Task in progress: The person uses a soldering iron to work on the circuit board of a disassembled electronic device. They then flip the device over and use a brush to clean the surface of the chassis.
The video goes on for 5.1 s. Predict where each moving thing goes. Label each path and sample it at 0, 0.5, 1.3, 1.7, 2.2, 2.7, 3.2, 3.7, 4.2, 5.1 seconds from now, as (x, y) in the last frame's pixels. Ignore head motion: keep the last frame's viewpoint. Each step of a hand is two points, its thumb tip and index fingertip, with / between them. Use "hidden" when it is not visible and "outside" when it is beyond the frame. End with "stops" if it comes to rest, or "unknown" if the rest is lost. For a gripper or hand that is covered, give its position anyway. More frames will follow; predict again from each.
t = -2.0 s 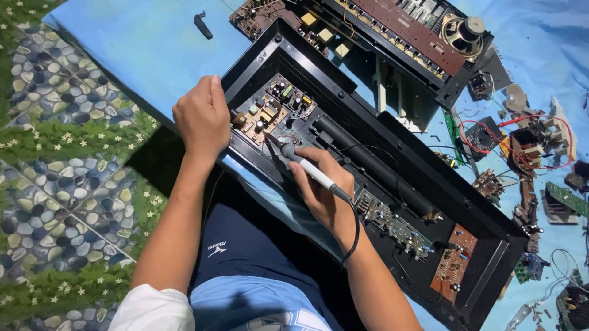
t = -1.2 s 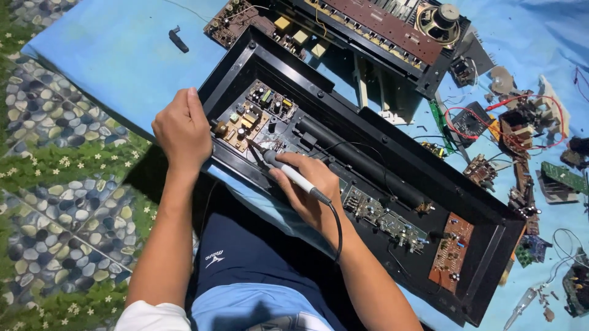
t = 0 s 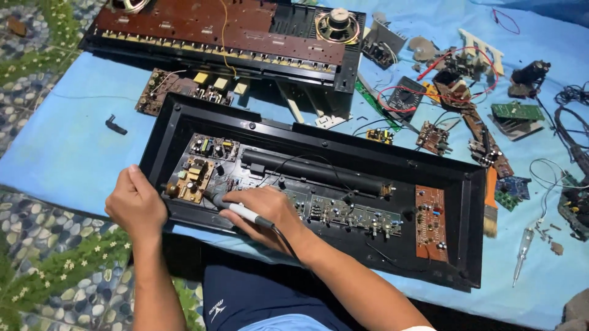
white and grey soldering iron: (237, 209) (239, 209) (238, 210) (238, 210) (237, 210) (259, 214) (272, 159) (327, 121) (266, 146) (265, 147)
left hand: (131, 165)/(143, 185) (132, 169)/(145, 186) (131, 169)/(145, 186) (131, 170)/(145, 188) (130, 171)/(143, 187) (129, 173)/(141, 189) (127, 171)/(140, 189) stops
right hand: (225, 211)/(223, 198) (225, 215)/(226, 201) (226, 216)/(226, 201) (225, 215)/(226, 201) (225, 216)/(226, 200) (243, 218)/(242, 208) (257, 161)/(259, 150) (301, 117)/(314, 99) (249, 147)/(257, 141) (248, 149)/(255, 142)

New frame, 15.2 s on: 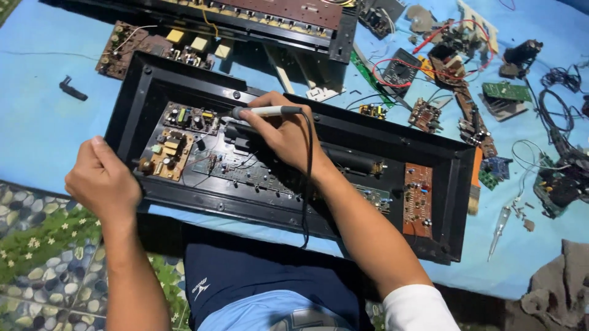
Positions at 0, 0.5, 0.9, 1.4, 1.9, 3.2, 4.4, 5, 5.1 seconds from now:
left hand: (93, 140)/(109, 155) (94, 141)/(110, 157) (94, 141)/(109, 161) (93, 142)/(109, 164) (93, 142)/(108, 168) (97, 143)/(114, 166) stops

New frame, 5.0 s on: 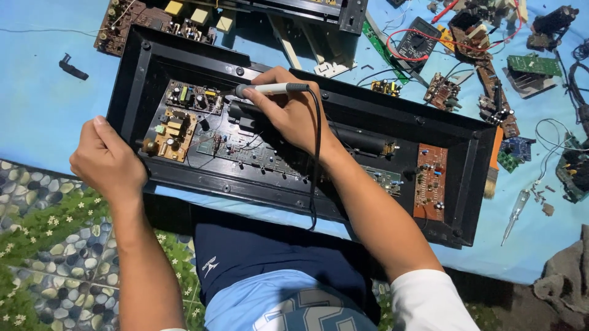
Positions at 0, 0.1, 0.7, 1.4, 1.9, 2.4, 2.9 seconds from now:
white and grey soldering iron: (263, 89) (264, 89) (268, 89) (344, 109) (409, 213) (436, 235) (446, 237)
black plastic chassis with circuit boards: (301, 142) (302, 143) (305, 140) (302, 137) (301, 133) (293, 138) (285, 136)
left hand: (95, 120)/(114, 137) (95, 121)/(114, 141) (95, 119)/(115, 137) (95, 116)/(115, 135) (95, 117)/(115, 135) (99, 122)/(116, 145) (95, 124)/(110, 148)
right hand: (247, 93)/(252, 87) (247, 93)/(252, 87) (248, 91)/(255, 84) (321, 105)/(332, 85) (393, 209)/(410, 197) (422, 229)/(437, 221) (430, 227)/(446, 221)

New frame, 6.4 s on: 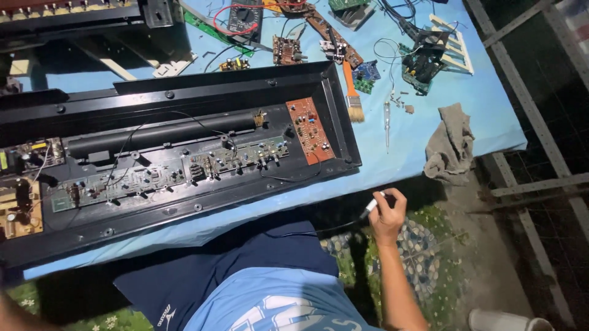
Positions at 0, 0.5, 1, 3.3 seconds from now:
white and grey soldering iron: (374, 203) (498, 220) (408, 140) hidden
right hand: (381, 201)/(373, 197) (489, 210)/(485, 211) (410, 148)/(402, 134) outside

